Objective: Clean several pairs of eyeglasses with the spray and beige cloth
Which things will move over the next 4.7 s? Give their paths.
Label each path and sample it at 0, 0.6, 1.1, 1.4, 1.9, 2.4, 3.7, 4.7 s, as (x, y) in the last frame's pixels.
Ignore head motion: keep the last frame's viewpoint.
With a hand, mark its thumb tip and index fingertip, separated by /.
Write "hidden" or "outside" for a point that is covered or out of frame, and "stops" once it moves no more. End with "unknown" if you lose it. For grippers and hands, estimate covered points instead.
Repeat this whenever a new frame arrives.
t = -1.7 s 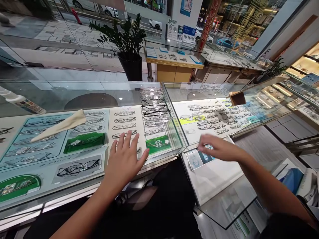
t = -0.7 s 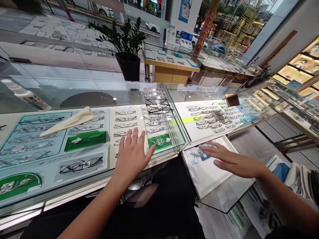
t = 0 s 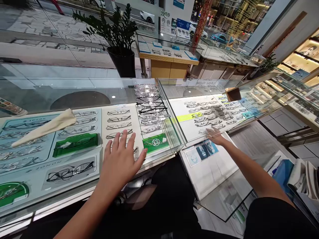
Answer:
thin metal-frame eyeglasses: (211, 131) (211, 129) (206, 135) stops
thin dark-rimmed eyeglasses: (153, 114) (153, 114) (153, 114) (153, 114) (155, 115) (204, 172) (191, 140) hidden
right hand: (207, 136)/(206, 132) (207, 134)/(206, 133) (207, 153)/(212, 157) (180, 150)/(181, 149) (156, 129)/(157, 122) (220, 186)/(207, 168) (190, 144)/(188, 144) (156, 119)/(157, 114)

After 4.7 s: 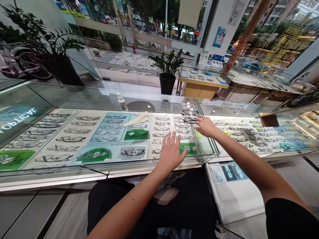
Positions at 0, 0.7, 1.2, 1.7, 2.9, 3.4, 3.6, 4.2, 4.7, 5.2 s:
thick black-frame eyeglasses: (191, 120) (200, 125) (239, 170) (218, 146) stops
black round-frame eyeglasses: (189, 114) (189, 114) (189, 114) (189, 114) (189, 114) (189, 114) (191, 116) (191, 116) (238, 161) (230, 150)
right hand: (194, 127)/(194, 124) (204, 136)/(202, 127) (246, 184)/(242, 178) (214, 155)/(214, 146) (227, 185)/(222, 180) (190, 126)/(193, 119) (187, 125)/(190, 120) (186, 121)/(189, 119) (249, 178)/(233, 166) (222, 159)/(223, 150)

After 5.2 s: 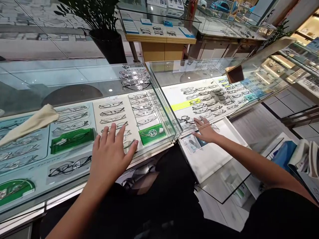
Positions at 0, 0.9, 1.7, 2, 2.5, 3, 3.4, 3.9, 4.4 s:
black round-frame eyeglasses: (197, 122) (182, 113) (181, 113) (180, 112) (180, 113) (173, 114) hidden hidden hidden
right hand: (192, 133)/(193, 122) (177, 122)/(177, 116) (179, 119)/(179, 118) (179, 118)/(178, 117) (177, 120)/(176, 117) (192, 160)/(192, 159) (141, 122)/(144, 112) (130, 96)/(138, 91) (138, 97)/(140, 92)

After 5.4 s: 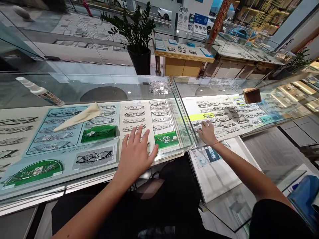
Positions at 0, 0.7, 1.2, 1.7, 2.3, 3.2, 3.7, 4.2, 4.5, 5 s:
thin wire-rim eyeglasses: (203, 123) (191, 120) (192, 121) (194, 123) hidden hidden hidden hidden hidden hidden
clear pinkish-frame eyeglasses: (161, 90) (161, 90) (161, 90) (161, 90) (161, 90) (164, 94) (215, 154) (207, 124) (196, 111) (188, 112)
right hand: (199, 130)/(201, 124) (188, 127)/(185, 120) unknown

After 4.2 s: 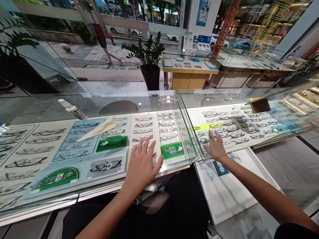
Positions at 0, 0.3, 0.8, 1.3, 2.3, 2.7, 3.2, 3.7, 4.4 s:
clear pinkish-frame eyeglasses: (212, 135) (201, 122) (194, 122) (195, 123) (196, 125) hidden hidden hidden hidden
clear-frame eyeglasses: (167, 100) (167, 100) (167, 100) (167, 100) (167, 100) (167, 100) (168, 102) (231, 159) (203, 120)
right hand: (204, 144)/(208, 133) (193, 127)/(196, 120) (188, 127)/(188, 122) (189, 127)/(188, 123) (221, 175)/(240, 184) (165, 109)/(172, 104) (167, 108)/(169, 101) (238, 196)/(230, 163) (195, 127)/(199, 119)

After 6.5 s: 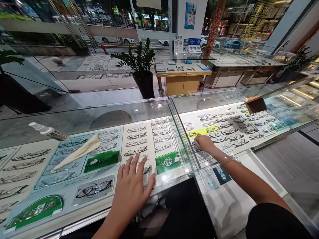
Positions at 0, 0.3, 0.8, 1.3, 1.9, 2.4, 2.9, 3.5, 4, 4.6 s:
pale translucent eyeglasses: (159, 106) (159, 106) (159, 106) (160, 105) (198, 124) (237, 167) (203, 125) (184, 118) (183, 120) (185, 118)
right hand: (195, 139)/(196, 142) (226, 170)/(232, 178) (217, 141)/(228, 148) (159, 112)/(160, 107) (193, 151)/(191, 126) (230, 187)/(228, 167) (196, 134)/(198, 125) (179, 124)/(181, 118) (179, 126)/(179, 121) (182, 121)/(183, 122)

